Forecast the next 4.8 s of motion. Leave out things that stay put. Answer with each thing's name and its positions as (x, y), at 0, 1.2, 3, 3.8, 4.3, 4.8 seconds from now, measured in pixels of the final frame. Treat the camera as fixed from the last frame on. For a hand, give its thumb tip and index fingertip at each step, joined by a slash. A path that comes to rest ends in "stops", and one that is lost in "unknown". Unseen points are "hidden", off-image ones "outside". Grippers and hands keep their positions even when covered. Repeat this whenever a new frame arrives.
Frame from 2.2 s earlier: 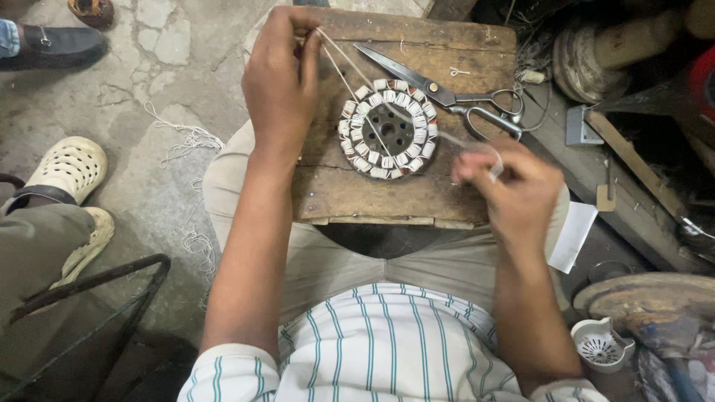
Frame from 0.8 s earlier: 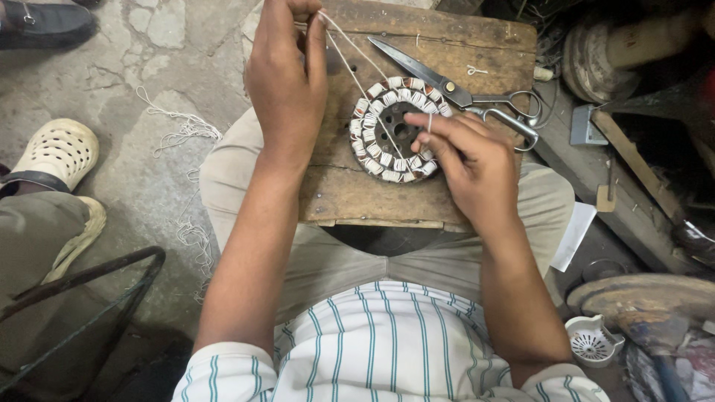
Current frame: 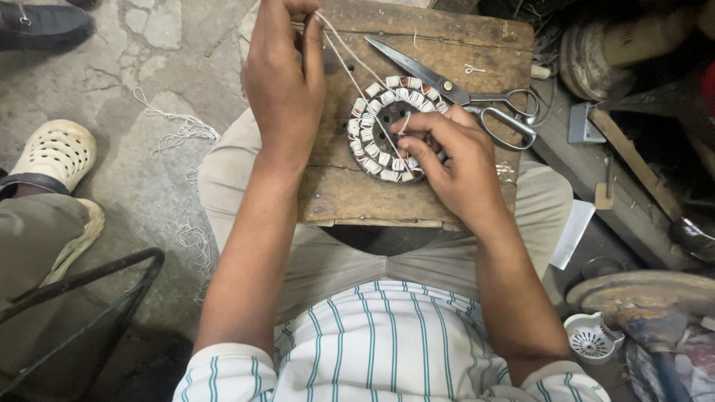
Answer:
white lacing string: (344, 45) (344, 50) (515, 275) (534, 273) (446, 213) (448, 220)
left hand: (314, 17)/(305, 10) (316, 20)/(307, 9) (406, 165)/(427, 131) (413, 189)/(415, 180) (412, 185)/(411, 175) (418, 188)/(411, 177)
right hand: (400, 143)/(399, 123) (405, 150)/(406, 135) outside outside (509, 305)/(504, 290) (492, 248)/(490, 241)

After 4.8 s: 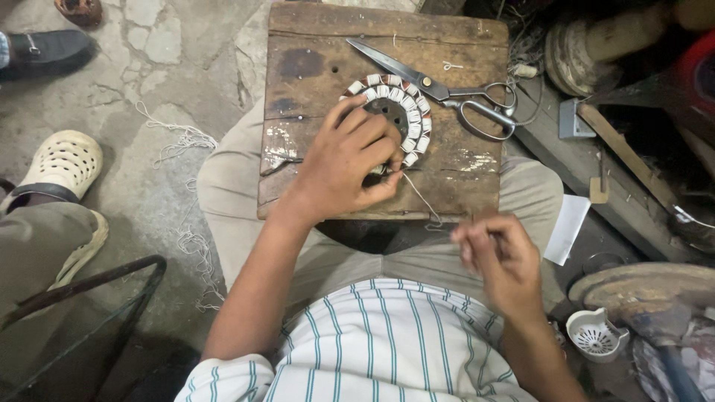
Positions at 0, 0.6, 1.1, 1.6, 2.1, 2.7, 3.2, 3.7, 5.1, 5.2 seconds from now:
white lacing string: (425, 203) (401, 195) (400, 204) (424, 218) (425, 209) (416, 208) (413, 209) stops
right hand: (473, 233)/(470, 226) (409, 210)/(415, 198) (422, 237)/(411, 221) (448, 160)/(456, 139) (414, 128)/(418, 108) (409, 125)/(404, 105) (399, 129)/(399, 105) (390, 138)/(376, 107) (414, 124)/(400, 121) (430, 132)/(417, 123)

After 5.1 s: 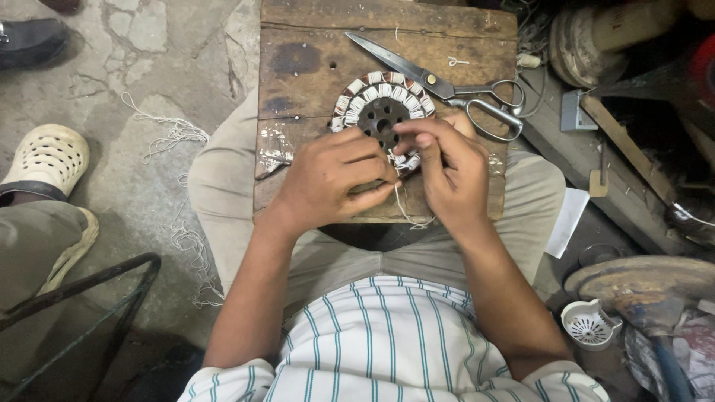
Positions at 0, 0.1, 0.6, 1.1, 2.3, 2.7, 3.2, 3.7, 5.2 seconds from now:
white lacing string: (416, 224) (416, 226) (416, 229) (419, 232) (375, 231) (412, 222) (420, 224) (405, 223) (420, 232)
left hand: (392, 188)/(385, 179) (393, 188)/(385, 179) (392, 189)/(386, 181) (395, 192)/(389, 184) (386, 197)/(379, 186) (389, 198)/(381, 189) (400, 206)/(393, 196) (407, 200)/(395, 187) (407, 192)/(407, 170)
right hand: (421, 132)/(405, 128) (438, 141)/(424, 131) (415, 201)/(409, 194) (432, 195)/(441, 179) (407, 218)/(403, 214) (427, 271)/(423, 268) (426, 271)/(428, 259) (403, 243)/(416, 250) (436, 285)/(447, 294)

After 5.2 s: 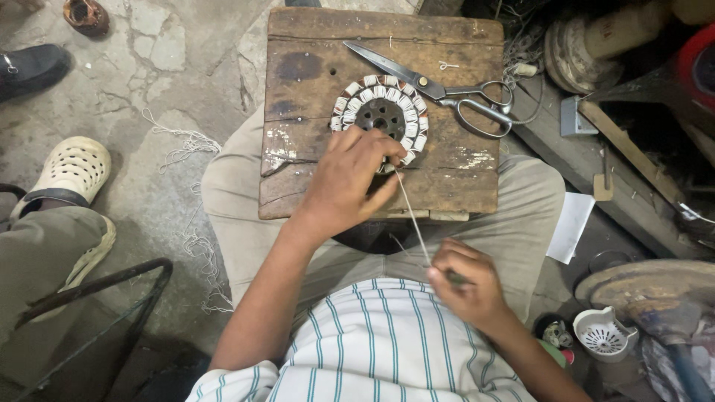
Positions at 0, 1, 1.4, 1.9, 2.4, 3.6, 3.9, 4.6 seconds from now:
white lacing string: (412, 218) (418, 195) (419, 162) (342, 35) (335, 55) (339, 65) (342, 67) (402, 192)
left hand: (398, 179)/(396, 157) (396, 106)/(384, 100) (362, 53)/(353, 48) (304, 7)/(286, 9) (301, 3)/(286, 8) (303, 6)/(289, 8) (303, 6)/(289, 7) (382, 56)/(369, 45)
right hand: (430, 271)/(441, 280) (444, 305)/(437, 293) (455, 270)/(452, 262) (412, 133)/(417, 122) (394, 132)/(395, 107) (401, 158)/(392, 140) (405, 182)/(396, 174) (430, 266)/(423, 266)

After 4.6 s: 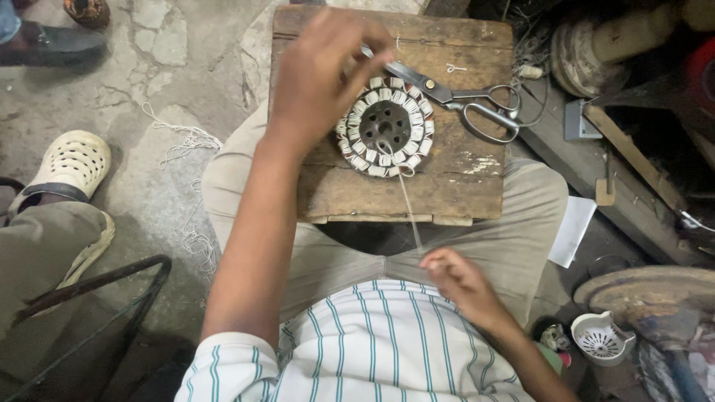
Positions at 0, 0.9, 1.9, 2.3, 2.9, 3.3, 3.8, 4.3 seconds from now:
white lacing string: (406, 195) (403, 201) (408, 218) (429, 238) (424, 183) (409, 143) (360, 85) (356, 80)
left hand: (392, 60)/(379, 48) (382, 187)/(376, 171) (396, 187)/(395, 167) (405, 175)/(405, 161) (388, 100)/(380, 95) (354, 69)/(346, 70) (326, 59)/(316, 57) (323, 56)/(314, 56)
right hand: (433, 271)/(425, 271) (405, 232)/(416, 237) (415, 271)/(424, 274) (442, 339)/(445, 325) (461, 291)/(447, 288) (486, 242)/(470, 243) (431, 138)/(425, 124) (400, 131)/(390, 112)

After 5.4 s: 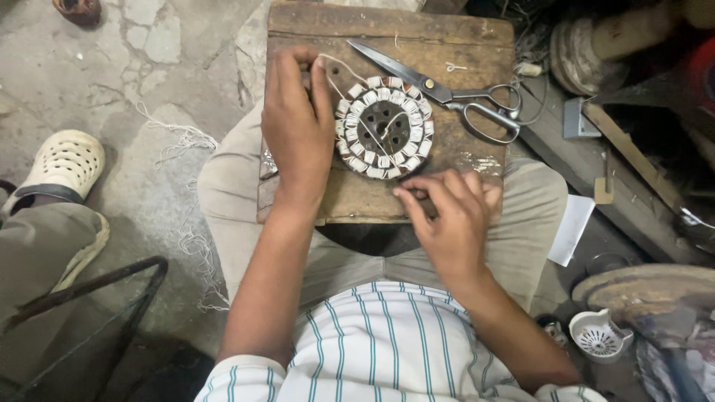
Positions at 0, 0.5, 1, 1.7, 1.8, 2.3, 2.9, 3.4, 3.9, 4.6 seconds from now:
white lacing string: (352, 76) (349, 78) (388, 168) (384, 182) (401, 200) (371, 205) (366, 184) (368, 185) (369, 185) (376, 188)
left hand: (319, 64)/(309, 61) (317, 68)/(308, 66) (327, 73)/(307, 50) (346, 122)/(341, 108) (350, 125)/(347, 112) (349, 146)/(355, 135) (352, 165)/(351, 152) (351, 166)/(350, 152) (348, 171)/(356, 150) (356, 174)/(363, 153)
right hand: (399, 193)/(410, 190) (398, 198)/(406, 202) (431, 289)/(440, 282) (411, 208)/(420, 217) (430, 231)/(437, 244) (426, 261)/(444, 255) (381, 197)/(386, 198) (384, 197)/(388, 204) (384, 199)/(390, 207) (392, 207)/(400, 216)

